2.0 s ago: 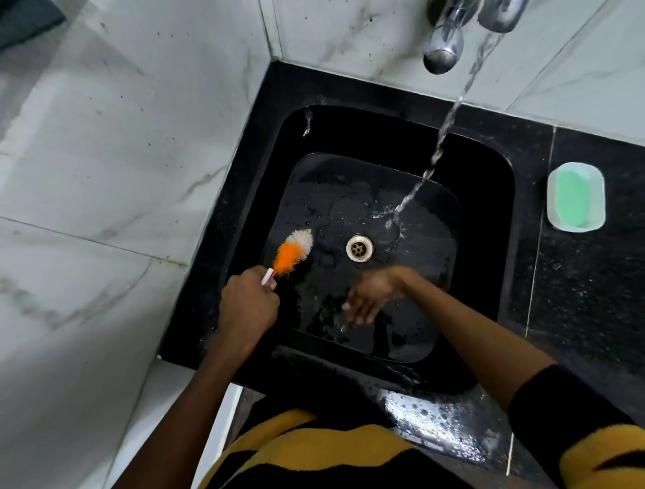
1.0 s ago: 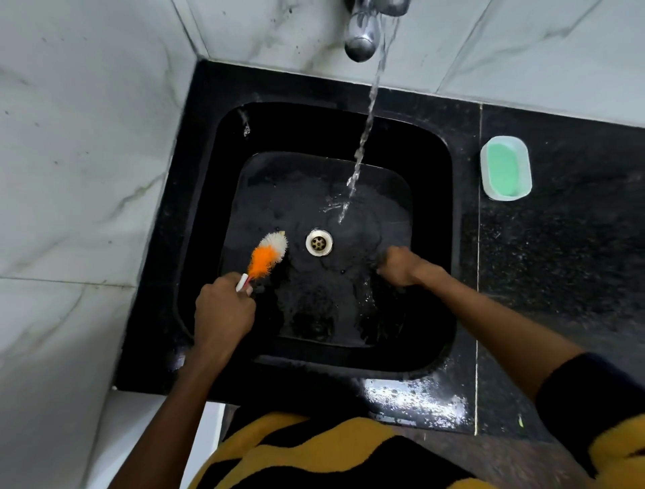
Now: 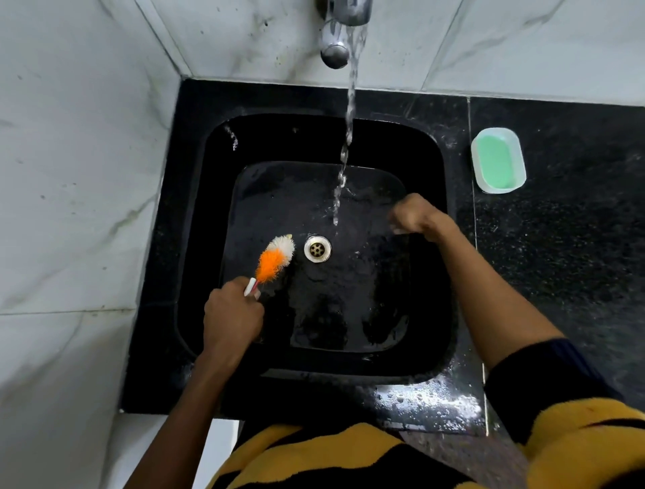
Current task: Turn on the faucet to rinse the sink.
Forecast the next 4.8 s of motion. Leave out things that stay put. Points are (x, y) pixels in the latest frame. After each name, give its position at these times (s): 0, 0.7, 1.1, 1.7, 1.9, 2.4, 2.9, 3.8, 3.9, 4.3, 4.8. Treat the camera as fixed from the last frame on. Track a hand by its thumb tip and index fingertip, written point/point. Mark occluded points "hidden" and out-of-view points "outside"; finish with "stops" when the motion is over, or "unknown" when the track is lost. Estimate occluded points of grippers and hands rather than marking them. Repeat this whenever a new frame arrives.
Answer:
orange and white bottle brush: (268, 266) (255, 268) (257, 269) (255, 272) (253, 272) (252, 273) (255, 264) (256, 256) (252, 261) (251, 280) (257, 281)
left hand: (253, 292)/(259, 298) (240, 300)/(248, 304) (242, 299)/(250, 306) (241, 301)/(248, 308) (238, 301)/(245, 308) (237, 303)/(244, 309) (239, 296)/(246, 303) (239, 287)/(246, 294) (234, 291)/(241, 298) (230, 308)/(237, 314) (238, 308)/(242, 317)
right hand: (394, 218)/(394, 225) (333, 187)/(339, 183) (335, 186)/(341, 181) (346, 204)/(351, 201) (372, 276)/(358, 279) (363, 257)/(347, 255) (338, 153)/(330, 151) (312, 77)/(319, 105) (316, 145)/(323, 161) (337, 240)/(334, 242) (340, 240)/(327, 238)

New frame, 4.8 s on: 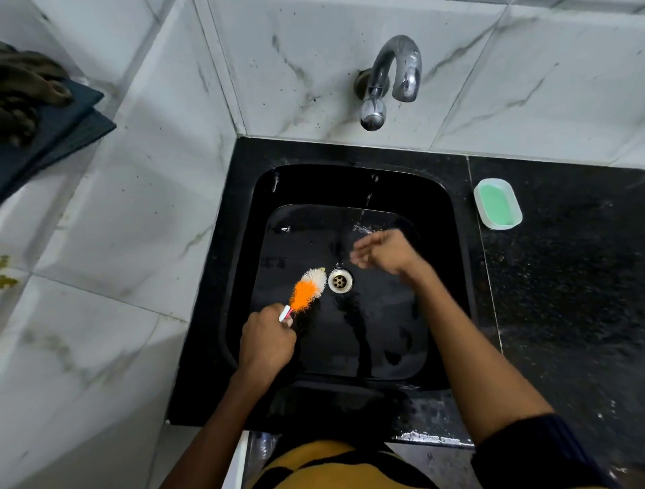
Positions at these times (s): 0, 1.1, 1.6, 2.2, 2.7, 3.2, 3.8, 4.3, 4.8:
orange and white bottle brush: (301, 296) (381, 302) (495, 284) (524, 265) (519, 268) (538, 270) (527, 280) (532, 275) (528, 274)
left hand: (283, 321)/(288, 328) (361, 329)/(364, 330) (482, 329)/(489, 327) (481, 326)/(498, 342) (480, 326)/(490, 344) (494, 319)/(511, 336) (513, 325)/(525, 342) (519, 314)/(532, 324) (515, 313)/(520, 315)
right hand: (372, 263)/(361, 261) (367, 322)/(368, 321) (488, 305)/(491, 301) (513, 279)/(523, 274) (505, 283)/(513, 278) (524, 283)/(529, 280) (520, 295)/(524, 298) (519, 287)/(532, 289) (514, 287)/(529, 279)

